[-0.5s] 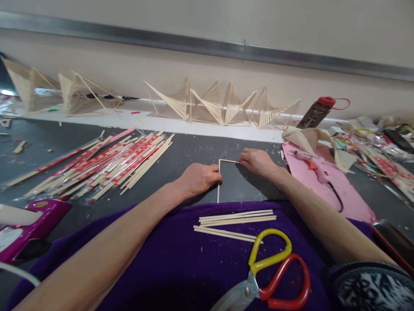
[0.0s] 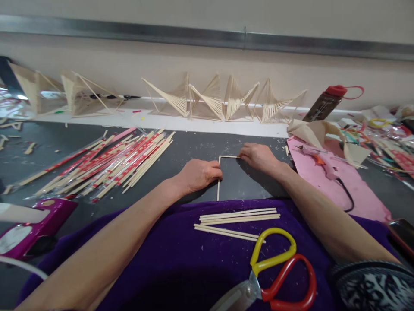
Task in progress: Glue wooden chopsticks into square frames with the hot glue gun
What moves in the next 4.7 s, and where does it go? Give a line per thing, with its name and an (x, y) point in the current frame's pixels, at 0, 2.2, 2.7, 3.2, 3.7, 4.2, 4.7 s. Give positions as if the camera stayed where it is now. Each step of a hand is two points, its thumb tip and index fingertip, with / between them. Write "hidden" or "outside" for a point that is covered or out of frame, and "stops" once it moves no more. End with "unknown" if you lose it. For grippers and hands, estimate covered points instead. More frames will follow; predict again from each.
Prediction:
pink hot glue gun: (320, 160) hidden (328, 129) (314, 135) (299, 145) (287, 148) (286, 148)
left hand: (219, 177)/(221, 180) (245, 136)/(241, 139) (244, 138)/(242, 142) (237, 138)/(238, 141) (244, 153)/(246, 154) (244, 152)/(245, 154) (245, 154)/(242, 159)

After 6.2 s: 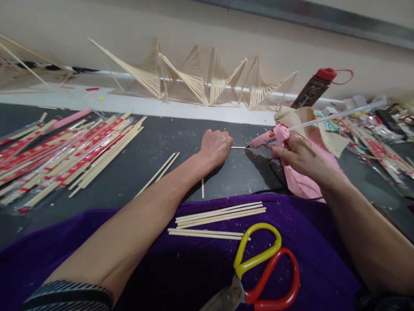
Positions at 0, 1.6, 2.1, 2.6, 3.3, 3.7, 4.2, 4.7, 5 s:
pink hot glue gun: (272, 138) hidden hidden (283, 135) (286, 131) (287, 133) (282, 137) (279, 139) (277, 139)
wooden chopstick: (165, 171) (165, 171) (165, 171) (163, 166) (184, 158) (208, 191) (203, 188) stops
left hand: (230, 144)/(225, 148) (241, 204)/(242, 207) (166, 172)/(161, 171) (167, 161)/(164, 164) (193, 148)/(194, 142) (221, 175)/(220, 173) (220, 177)/(218, 177) stops

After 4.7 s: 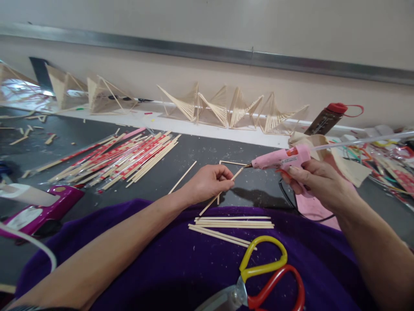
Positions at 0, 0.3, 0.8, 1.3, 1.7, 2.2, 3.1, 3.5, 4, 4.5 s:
left hand: (234, 185)/(232, 185) (234, 186)/(232, 185) (234, 185)/(231, 185) (234, 185)/(232, 185) (234, 185)/(232, 184) (234, 184)/(232, 184) (235, 183)/(234, 184) (235, 183)/(234, 184) (234, 182)/(233, 185) (233, 176)/(231, 178)
right hand: (285, 168)/(286, 182) (284, 170)/(293, 185) (283, 173)/(296, 190) (282, 171)/(294, 190) (281, 170)/(296, 191) (282, 171)/(294, 189) (283, 168)/(292, 186) (282, 168)/(293, 187) (282, 168)/(292, 186) (298, 152)/(287, 158)

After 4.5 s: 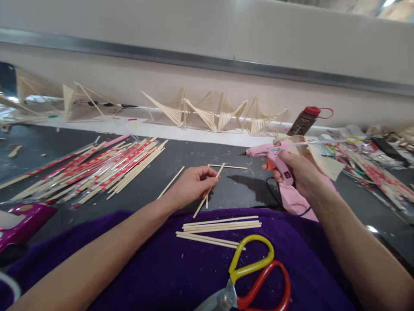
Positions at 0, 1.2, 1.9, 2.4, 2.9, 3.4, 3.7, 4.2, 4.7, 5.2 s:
pink hot glue gun: (273, 155) (300, 164) (301, 168) stops
wooden chopstick: (209, 190) (216, 197) (242, 190) (261, 184) (257, 188) stops
left hand: (220, 180)/(219, 182) (228, 188)/(227, 188) (255, 179)/(251, 184) (234, 167)/(234, 167) (234, 165)/(233, 167) stops
right hand: (279, 153)/(270, 159) (305, 165)/(307, 170) (254, 173)/(251, 177) (258, 167)/(260, 171) (250, 174)/(254, 177) (252, 175)/(252, 178) (252, 175)/(252, 177) stops

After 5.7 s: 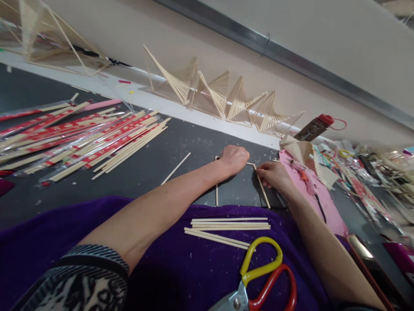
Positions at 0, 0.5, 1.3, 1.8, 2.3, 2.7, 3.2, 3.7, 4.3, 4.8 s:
right hand: (257, 173)/(256, 174) (257, 172)/(255, 173) (255, 168)/(257, 172) (257, 168)/(257, 172) (256, 169)/(257, 172) (260, 167)/(255, 163) (258, 169)/(253, 165) (261, 166)/(254, 163) (258, 165)/(253, 164) (256, 163)/(255, 165)

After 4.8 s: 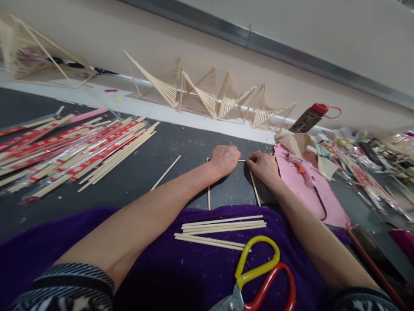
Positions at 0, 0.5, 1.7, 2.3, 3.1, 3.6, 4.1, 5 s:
left hand: (235, 158)/(233, 160) (236, 158)/(233, 161) (236, 157)/(232, 160) (237, 158)/(232, 161) (236, 157)/(232, 161) (236, 157)/(231, 161) (222, 140)/(223, 141) (209, 158)/(210, 158)

